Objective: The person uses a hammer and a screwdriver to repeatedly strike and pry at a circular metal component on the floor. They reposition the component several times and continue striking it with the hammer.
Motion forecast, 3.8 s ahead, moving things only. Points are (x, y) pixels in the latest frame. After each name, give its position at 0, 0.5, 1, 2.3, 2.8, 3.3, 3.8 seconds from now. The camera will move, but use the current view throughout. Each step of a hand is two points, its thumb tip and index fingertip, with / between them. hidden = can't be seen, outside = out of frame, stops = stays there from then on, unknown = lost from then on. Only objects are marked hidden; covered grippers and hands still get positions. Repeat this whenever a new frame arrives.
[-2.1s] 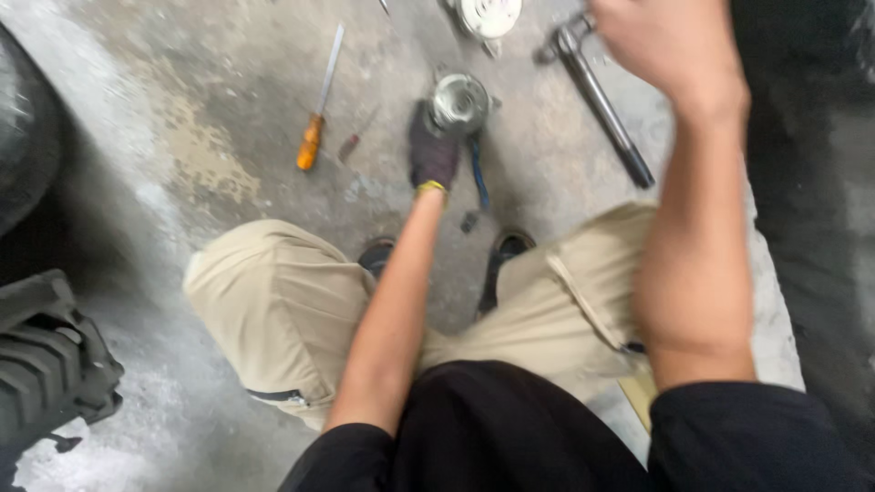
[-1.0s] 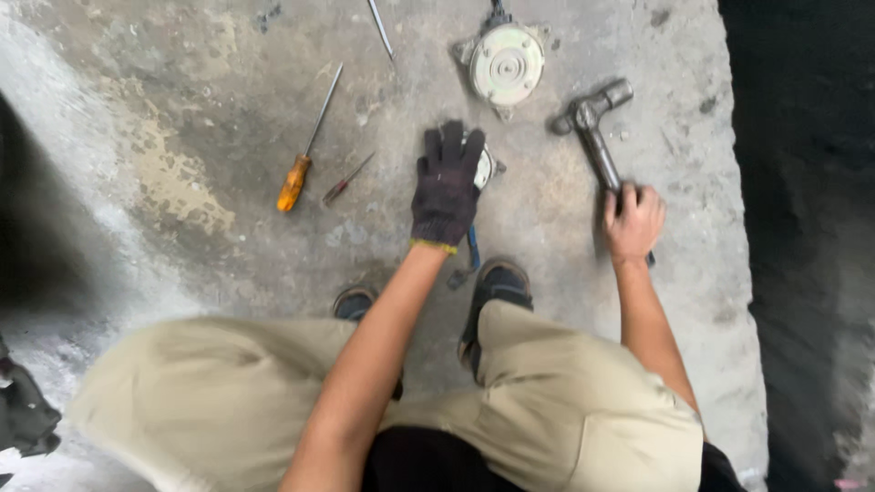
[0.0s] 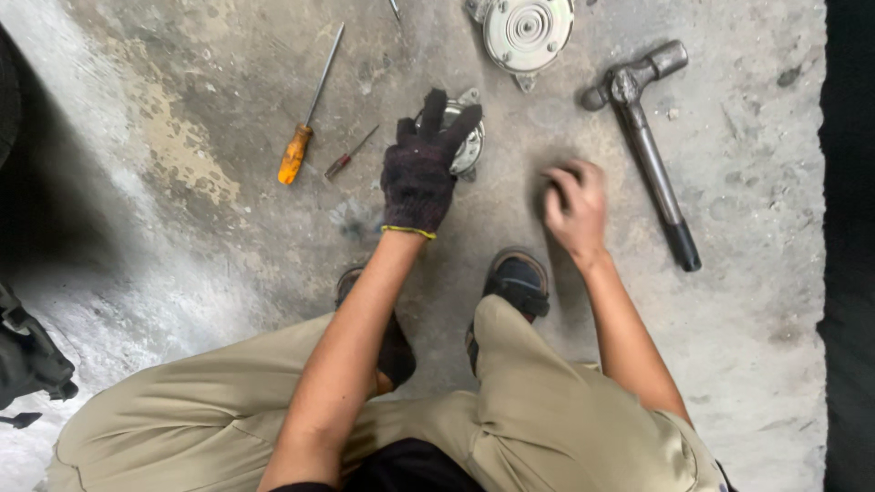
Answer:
large red and black screwdriver: (395, 10) (395, 10) (395, 10) (395, 10) (371, 33) (345, 56) (319, 81)
left hand: (447, 163)/(475, 104) (466, 165)/(469, 96) (469, 162)/(471, 90) unknown
right hand: (556, 186)/(554, 169) (499, 152)/(486, 125) (516, 140)/(504, 109) (625, 200)/(621, 183) (579, 208)/(572, 193) (535, 184)/(537, 158) (435, 168)/(490, 100)

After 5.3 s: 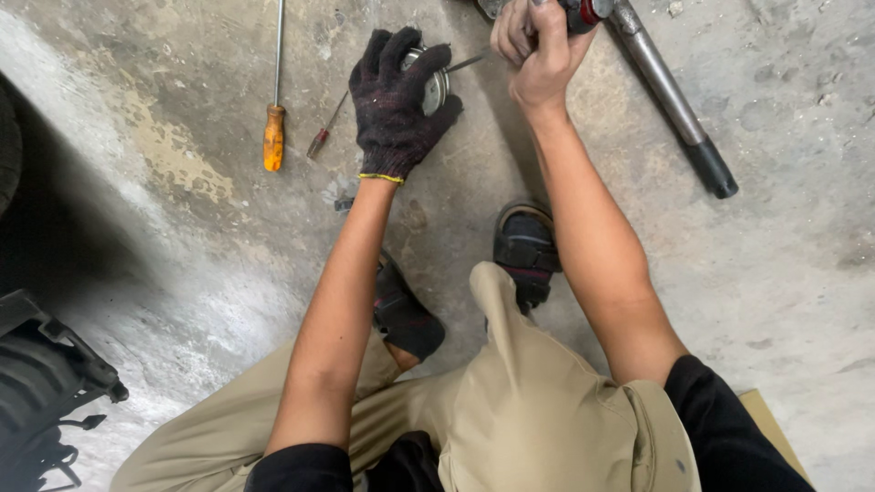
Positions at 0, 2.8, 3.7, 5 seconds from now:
round metal motor with blue wire: (417, 82) (415, 100) (414, 101) (408, 88)
metal ball-peen hammer: (659, 79) hidden (655, 91) (676, 48)
large red and black screwdriver: (530, 34) (453, 28) (442, 29) (452, 23)
left hand: (454, 106)/(444, 54) (458, 57)/(473, 46) stops

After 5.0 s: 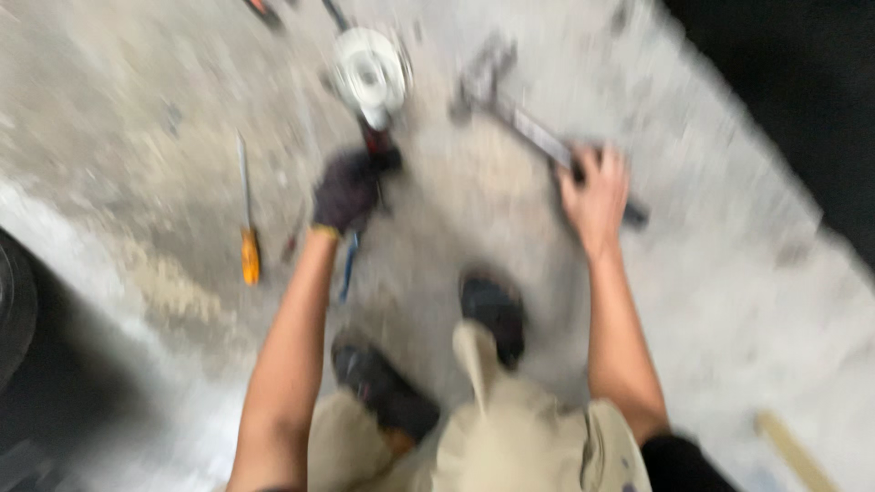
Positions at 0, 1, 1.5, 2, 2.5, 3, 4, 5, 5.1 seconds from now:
round metal motor with blue wire: (353, 198) (355, 182) (369, 186) (364, 183) (358, 185) (351, 190) (353, 194) stops
large red and black screwdriver: (377, 144) (593, 142) (596, 204) (505, 155) (525, 179) (505, 182) (417, 151) (386, 148) (388, 146)
left hand: (386, 166)/(395, 155) (418, 154)/(410, 133) (413, 150)/(410, 128) (399, 136)/(394, 123) (391, 134)/(389, 119) (357, 164)/(347, 147) (356, 177)/(352, 158) (387, 163)/(395, 149) (386, 162)/(393, 147)
right hand: (557, 167)/(574, 139) (620, 98)/(626, 72) (571, 161)/(589, 141) (468, 140)/(482, 100) (519, 140)/(536, 104) (509, 132)/(516, 125) (417, 122)/(422, 126) (487, 150)/(521, 83) (531, 159)/(567, 114)

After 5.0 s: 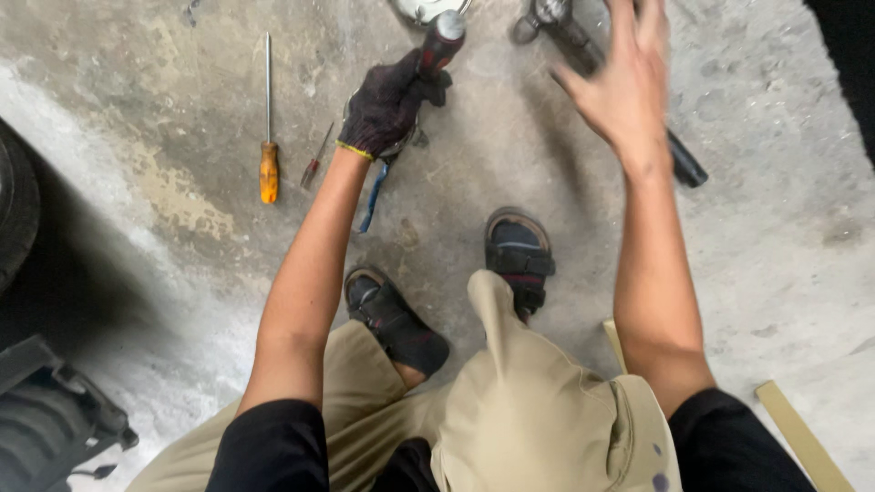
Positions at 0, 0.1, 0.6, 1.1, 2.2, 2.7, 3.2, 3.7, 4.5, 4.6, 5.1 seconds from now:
metal ball-peen hammer: (610, 90) (610, 82) (638, 82) (645, 110) (615, 121) (557, 129) (568, 144) (549, 137) (565, 146) (548, 147) (657, 125)
large red and black screwdriver: (429, 66) (433, 62) (440, 56) (439, 58) (407, 57) (409, 84) (412, 88) (417, 90) (418, 91) (415, 93) (369, 39)
left hand: (428, 84)/(440, 68) (427, 81)/(438, 64) (429, 74)/(439, 60) (425, 78)/(437, 61) (417, 81)/(432, 75) (402, 94)/(412, 87) (403, 97)/(419, 94) (407, 98)/(429, 96) (411, 99)/(430, 98) (411, 99)/(428, 98) (385, 71)/(397, 61)
right hand: (543, 79)/outside (585, 100)/(637, 49) (605, 105)/(623, 112) (599, 122)/(621, 133) (587, 137)/(599, 143) (566, 181)/(583, 174) (566, 187)/(579, 178) (558, 180)/(567, 178) (558, 185)/(568, 184) (557, 187)/(566, 183) (636, 134)/(654, 122)

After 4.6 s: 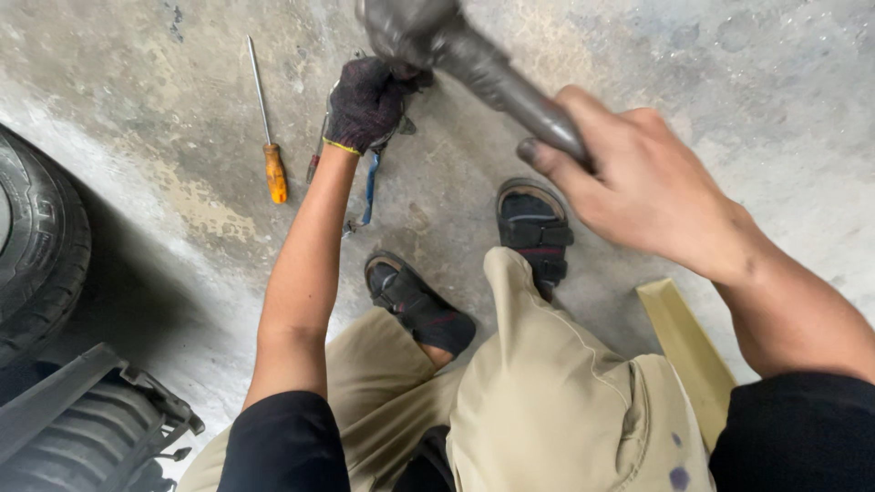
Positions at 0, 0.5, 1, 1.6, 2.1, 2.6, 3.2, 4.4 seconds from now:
round metal motor with blue wire: (369, 115) (369, 115) (369, 115) (377, 107) (395, 134) (414, 161) (417, 158) (404, 124)
metal ball-peen hammer: (530, 109) (670, 63) (617, 97) stops
large red and black screwdriver: (401, 71) (340, 23) (209, 152) (675, 51) (603, 77) (586, 86) (547, 89) (505, 105)
left hand: (398, 79)/(415, 75) (362, 54)/(373, 42) (277, 140)/(278, 127) (412, 107)/(331, 80) (438, 137)/(354, 106) (443, 167)/(373, 130) (445, 161)/(382, 124) (431, 133)/(386, 100)
right hand: (540, 152)/(552, 146) (642, 78)/(662, 60) (598, 112)/(611, 81) (740, 13)/(758, 12) (617, 69)/(644, 62) (643, 68)/(649, 54) (566, 99)/(580, 50) (544, 124)/(552, 108)

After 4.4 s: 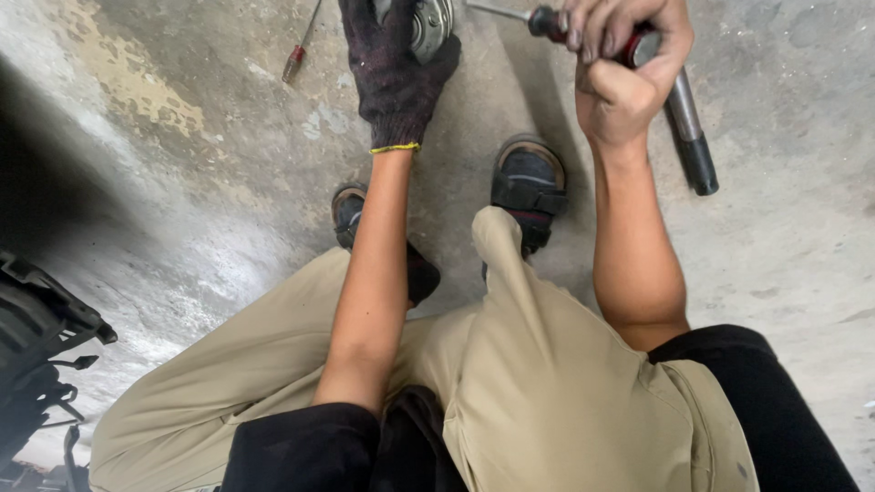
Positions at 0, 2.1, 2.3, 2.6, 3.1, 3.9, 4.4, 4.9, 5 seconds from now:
large red and black screwdriver: (567, 27) outside outside outside outside outside stops
left hand: (451, 44)/outside outside outside outside outside outside outside outside outside
right hand: (602, 66)/(625, 46) outside unknown

